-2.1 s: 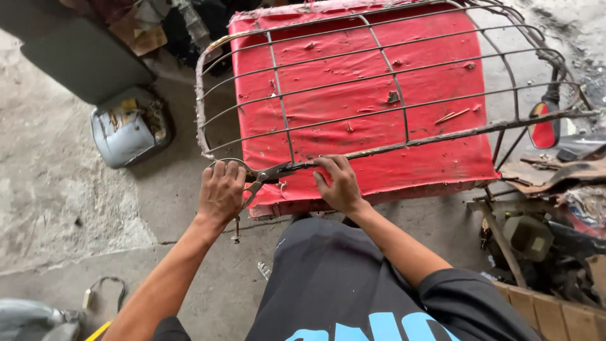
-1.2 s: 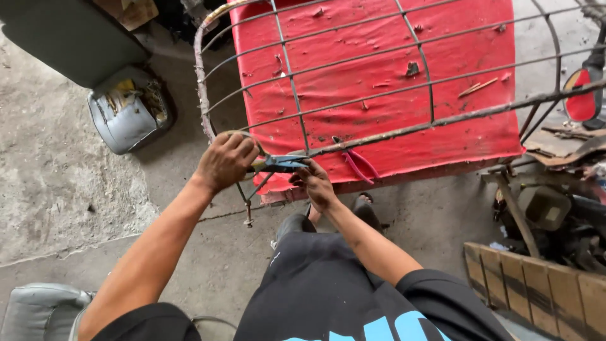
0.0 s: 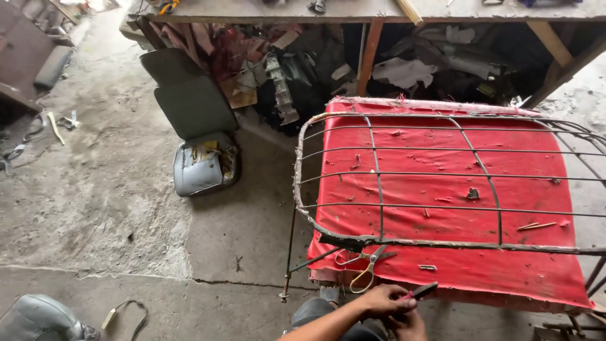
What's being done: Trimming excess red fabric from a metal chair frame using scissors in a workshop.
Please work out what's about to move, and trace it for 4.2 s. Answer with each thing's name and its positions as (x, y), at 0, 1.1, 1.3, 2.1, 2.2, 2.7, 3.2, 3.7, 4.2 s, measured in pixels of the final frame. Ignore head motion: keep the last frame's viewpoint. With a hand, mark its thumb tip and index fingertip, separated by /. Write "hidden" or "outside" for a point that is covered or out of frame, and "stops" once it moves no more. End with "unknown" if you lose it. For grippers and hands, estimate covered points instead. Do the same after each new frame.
red-handled cutting pliers: (417, 294) (340, 255) (341, 256) (347, 239) (351, 233) (339, 241) (332, 258) (336, 246) (336, 253)
left hand: (414, 301)/(401, 303) (344, 250)/(341, 261) (344, 248)/(341, 265) (328, 231)/(328, 230) (335, 220)/(343, 219) (315, 238)/(317, 232) (306, 272)/(323, 259) (323, 266)/(335, 239) (323, 262)/(322, 261)
right hand: (387, 313)/(393, 301) (350, 238)/(348, 250) (349, 242)/(344, 255) (361, 249)/(351, 255) (361, 250)/(352, 256) (360, 243)/(357, 247) (362, 247)/(355, 255) (358, 247)/(354, 256) (355, 246)/(349, 253)

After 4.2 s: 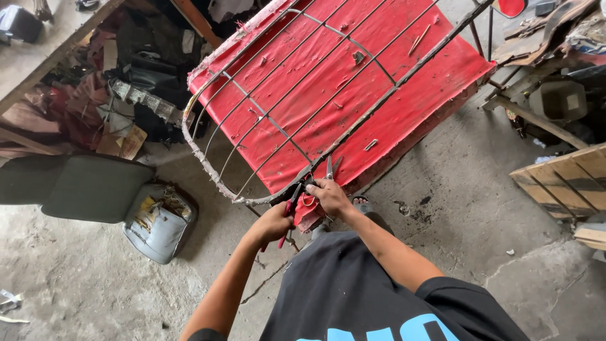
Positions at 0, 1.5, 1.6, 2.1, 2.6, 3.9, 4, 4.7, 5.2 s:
large metal scissors: (329, 173) (329, 173) (329, 173) (329, 173) (329, 173) (341, 194) (335, 203) (296, 184) (298, 185)
red-handled cutting pliers: (291, 208) (292, 192) (290, 191) (302, 189) (334, 207) (339, 134) stops
left hand: (294, 218)/(295, 218) (285, 203)/(283, 202) (282, 197)/(278, 193) (292, 198)/(290, 196) (344, 218)/(338, 209) (344, 212)/(333, 211) (342, 227)/(330, 229) (282, 208)/(277, 190) (284, 200)/(280, 195)
right hand: (303, 186)/(305, 195) (307, 187)/(308, 199) (305, 190)/(308, 203) (324, 192)/(325, 206) (447, 227)/(444, 237) (321, 158)/(319, 165) (323, 161)/(320, 165) (331, 175)/(315, 168) (331, 178)/(319, 168)

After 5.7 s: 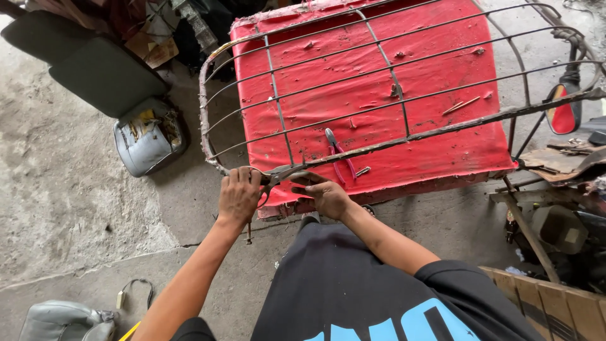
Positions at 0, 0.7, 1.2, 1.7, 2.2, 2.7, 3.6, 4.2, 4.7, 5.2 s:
large metal scissors: (271, 178) (292, 173) (312, 169) (321, 168) (339, 162) (350, 160) (375, 154) (402, 146) (416, 142) (418, 141)
left hand: (255, 184)/(252, 177) (270, 175)/(271, 170) (290, 166)/(289, 163) (298, 167)/(297, 163) (313, 165)/(314, 158) (324, 164)/(325, 161) (355, 156)/(354, 154) (373, 148)/(373, 140) (388, 145)/(386, 142) (389, 143)/(389, 141)
right hand: (305, 190)/(297, 172) (317, 184)/(308, 176) (331, 180)/(323, 171) (343, 171)/(340, 160) (359, 166)/(361, 158) (371, 164)/(372, 153) (380, 164)/(384, 154) (418, 150)/(418, 142) (438, 146)/(437, 135) (444, 144)/(442, 134)

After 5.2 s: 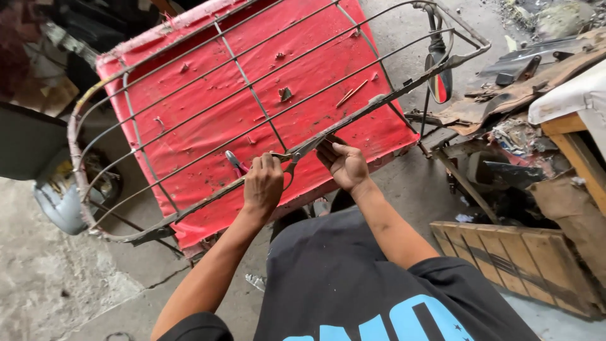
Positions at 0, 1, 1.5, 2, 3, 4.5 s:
large metal scissors: (293, 157) (324, 137) (336, 133) (357, 119) (368, 114) (341, 169)
left hand: (271, 163)/(271, 160) (297, 147)/(295, 142) (309, 146)/(306, 139) (326, 129)/(324, 123) (337, 132)/(335, 124) (333, 191)/(320, 184)
right hand: (332, 145)/(328, 135) (344, 141)/(341, 128) (351, 140)/(345, 123) (373, 129)/(370, 113) (384, 125)/(373, 111) (406, 91)/(407, 83)

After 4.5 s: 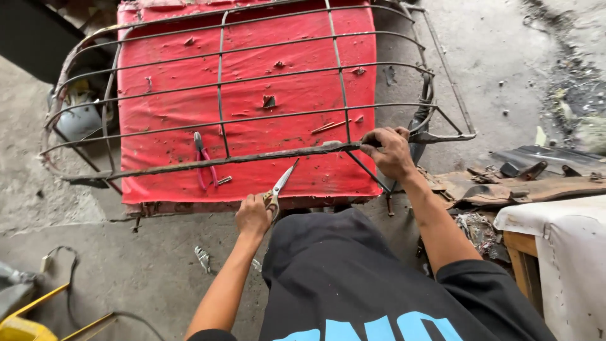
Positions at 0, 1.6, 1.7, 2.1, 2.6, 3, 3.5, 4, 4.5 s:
large metal scissors: (275, 194) (272, 179) stops
red-handled cutting pliers: (204, 158) hidden (268, 214) (337, 183) (348, 172) (342, 160) (336, 155) (344, 136) (286, 190)
right hand: (360, 147)/(363, 140) (365, 141)/(355, 147) (362, 141)/(353, 148) (368, 131)/(356, 141) (363, 146)/(354, 146) (361, 147)/(356, 149) (359, 156)/(354, 150) (359, 163)/(358, 149) (363, 161)/(349, 159)

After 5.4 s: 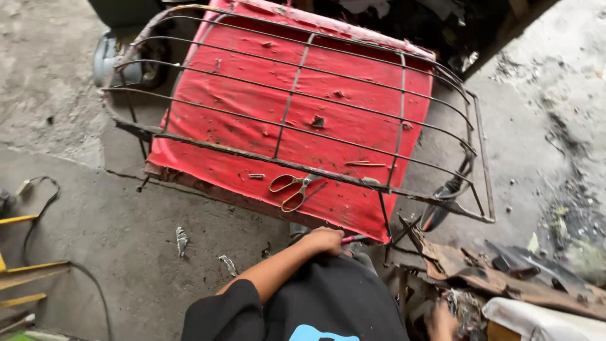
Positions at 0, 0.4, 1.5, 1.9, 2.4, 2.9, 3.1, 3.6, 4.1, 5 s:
red-handled cutting pliers: (351, 239) (348, 219) (348, 219) (348, 219) (348, 219) (355, 215) (358, 213) (345, 218) (355, 216) (351, 218)
left hand: (353, 256)/(340, 241) (309, 204)/(300, 186) (298, 197)/(287, 181) (303, 203)/(297, 193) (372, 182)/(373, 203) (377, 191)/(374, 200) (370, 239)/(361, 240) (331, 235)/(325, 220) (342, 229)/(340, 221) (338, 227)/(337, 208)
right hand: (424, 311)/(443, 302) (414, 267)/(419, 267) (400, 197)/(393, 203) (381, 184)/(377, 193) (374, 202)/(367, 210) (402, 206)/(393, 211) (400, 192)/(390, 199) (381, 193)/(378, 197) (373, 207)/(370, 209) unknown

